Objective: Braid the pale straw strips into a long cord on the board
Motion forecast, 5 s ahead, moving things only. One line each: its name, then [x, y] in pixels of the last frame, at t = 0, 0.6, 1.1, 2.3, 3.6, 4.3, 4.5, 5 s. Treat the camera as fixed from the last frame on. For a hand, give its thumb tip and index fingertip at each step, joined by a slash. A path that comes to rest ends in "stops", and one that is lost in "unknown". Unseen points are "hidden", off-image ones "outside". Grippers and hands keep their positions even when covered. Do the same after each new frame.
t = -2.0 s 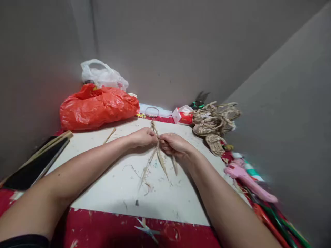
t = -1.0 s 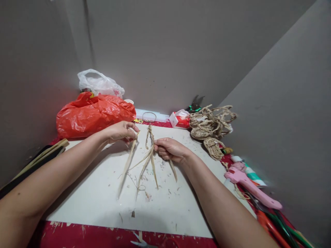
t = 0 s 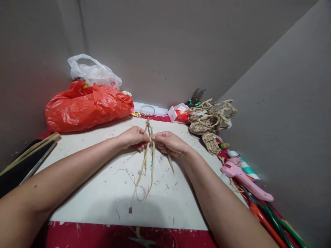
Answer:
pale straw strip: [153, 169] [157, 170] [153, 171] [159, 170] [143, 163] [148, 165] hidden hidden
left hand: [153, 142]/[149, 143] [154, 139]/[151, 142] [152, 140]/[148, 142] [97, 89]/[101, 91] [154, 134]/[150, 138] [152, 136]/[150, 137] stops

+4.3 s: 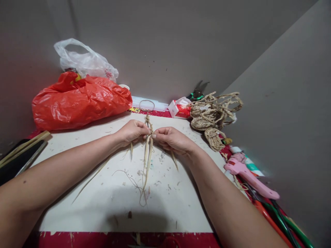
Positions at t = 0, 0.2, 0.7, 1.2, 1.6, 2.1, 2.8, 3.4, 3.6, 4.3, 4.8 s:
left hand: [152, 133]/[150, 135] [152, 134]/[149, 135] [152, 134]/[149, 136] [152, 134]/[150, 137] [152, 133]/[149, 136] [152, 135]/[149, 137] [150, 134]/[148, 137] [149, 132]/[147, 138] [148, 137]/[149, 138] [151, 133]/[152, 137] [155, 135]/[151, 142]

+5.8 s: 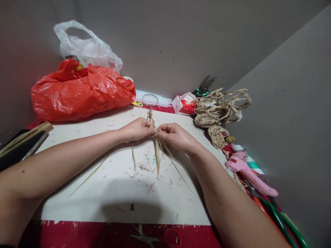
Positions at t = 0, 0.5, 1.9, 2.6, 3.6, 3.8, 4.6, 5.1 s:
left hand: [158, 131]/[151, 135] [157, 130]/[151, 134] [158, 132]/[153, 136] [155, 131]/[152, 136] [158, 131]/[155, 136] [159, 131]/[153, 136] [152, 135]/[148, 139] [163, 161]/[155, 164]
right hand: [153, 135]/[161, 138] [154, 134]/[160, 136] [156, 132]/[162, 133] [158, 132]/[162, 135] [160, 124]/[164, 134] [153, 125]/[156, 134] [152, 134]/[158, 139] [155, 131]/[159, 136]

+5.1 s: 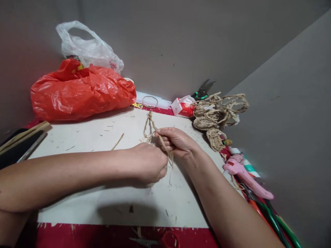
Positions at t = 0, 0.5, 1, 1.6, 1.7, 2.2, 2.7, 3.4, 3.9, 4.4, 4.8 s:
left hand: [162, 162]/[155, 166] [155, 133]/[153, 141] [154, 136]/[153, 141] [155, 138]/[149, 140] [156, 138]/[152, 140] [158, 138]/[155, 142] [153, 136]/[151, 141] [157, 176]/[155, 179] [159, 134]/[156, 142] [155, 137]/[150, 143] [153, 139]/[149, 141]
right hand: [155, 133]/[159, 137] [155, 134]/[157, 139] [153, 138]/[154, 143] [149, 148]/[153, 156] [151, 153]/[158, 162] [151, 132]/[158, 145] [153, 132]/[162, 142] [157, 134]/[158, 140] [155, 135]/[157, 142] [151, 141]/[152, 146] [154, 141]/[156, 148]

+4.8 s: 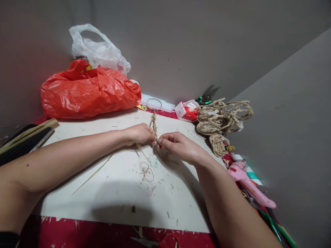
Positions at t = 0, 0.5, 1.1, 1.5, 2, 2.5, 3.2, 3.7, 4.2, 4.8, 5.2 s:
braided straw cord with loose ends: [156, 138] [156, 137] [158, 136] [157, 131] [158, 135] [157, 138] [153, 129] [153, 139] [153, 137] [156, 135] [157, 137]
thin pale straw strip: [102, 165] [102, 165] [102, 165] [102, 165] [102, 165] [102, 165] [102, 165] [125, 181] [119, 167] [172, 179] [168, 177]
left hand: [157, 140]/[154, 143] [159, 139]/[154, 142] [162, 138]/[159, 143] [157, 144]/[154, 147] [158, 127]/[153, 134] [159, 138]/[155, 143] [156, 140]/[151, 141] [158, 140]/[152, 140] [159, 139]/[151, 138] [164, 135]/[152, 139] [165, 137]/[156, 140]
right hand: [159, 142]/[160, 150] [154, 150]/[162, 162] [157, 134]/[165, 144] [155, 135]/[165, 145] [159, 137]/[161, 143] [156, 142]/[158, 148] [142, 146]/[136, 141] [135, 196]/[140, 204] [129, 166]/[129, 170] [159, 142]/[163, 137] [159, 142]/[159, 137]

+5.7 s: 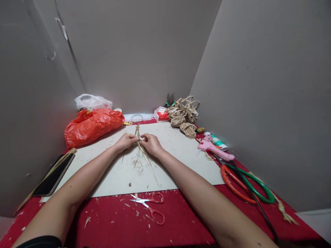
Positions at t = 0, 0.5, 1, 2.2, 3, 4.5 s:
left hand: [140, 138]/[138, 143] [138, 139]/[135, 143] [139, 138]/[137, 143] [137, 140]/[136, 143] [134, 141]/[135, 144] [137, 141]/[130, 142]
right hand: [141, 142]/[139, 139] [139, 141]/[137, 139] [138, 141]/[138, 145] [137, 141]/[138, 144] [140, 141]/[142, 146] [133, 145]/[138, 145]

